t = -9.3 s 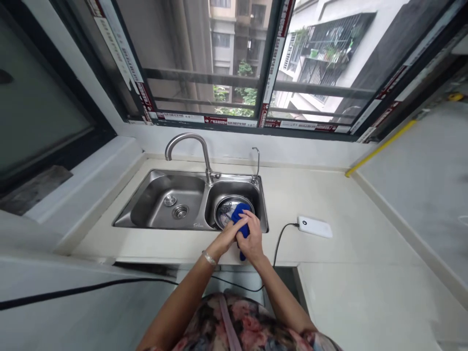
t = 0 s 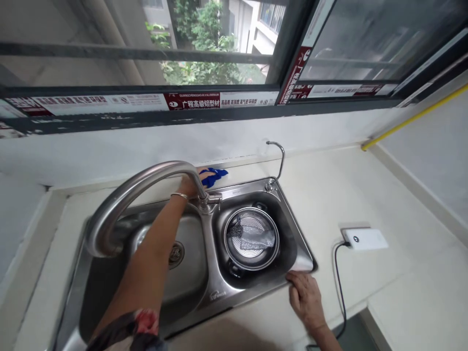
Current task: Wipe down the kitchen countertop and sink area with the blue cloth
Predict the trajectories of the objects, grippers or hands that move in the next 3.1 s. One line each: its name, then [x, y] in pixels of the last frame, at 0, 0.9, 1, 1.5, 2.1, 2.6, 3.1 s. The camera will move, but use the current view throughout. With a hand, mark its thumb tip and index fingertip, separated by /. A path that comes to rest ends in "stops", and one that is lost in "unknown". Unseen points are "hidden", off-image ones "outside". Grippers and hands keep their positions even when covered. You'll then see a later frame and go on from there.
blue cloth: [212, 176] [211, 178] [224, 174] [222, 179] [216, 177] [213, 173] [213, 173]
left hand: [206, 185]/[213, 175] [204, 184]/[209, 177] [215, 180]/[221, 176] [214, 187]/[223, 171] [207, 184]/[210, 164] [197, 186]/[191, 169] [175, 223]/[175, 209]
right hand: [295, 285]/[287, 278] [294, 286]/[286, 278] [295, 286]/[286, 278] [295, 285]/[286, 277] [296, 284]/[286, 277] [295, 282]/[286, 275] [350, 305]/[339, 290]

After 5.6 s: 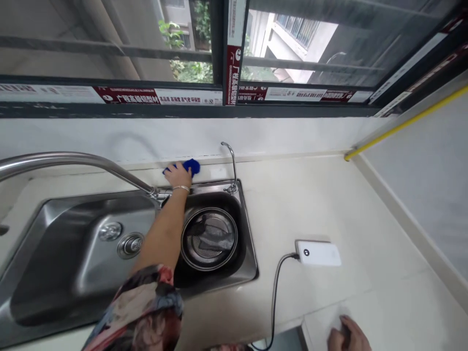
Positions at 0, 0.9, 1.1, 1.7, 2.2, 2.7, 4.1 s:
blue cloth: [187, 168] [222, 171] [224, 171] [208, 170] [208, 170] [208, 167] [193, 167]
left hand: [190, 168]/[181, 166] [223, 172]/[219, 168] [227, 173]/[224, 167] [215, 199]/[211, 189] [202, 240]/[203, 233] [211, 184]/[210, 173] [195, 172]/[191, 165]

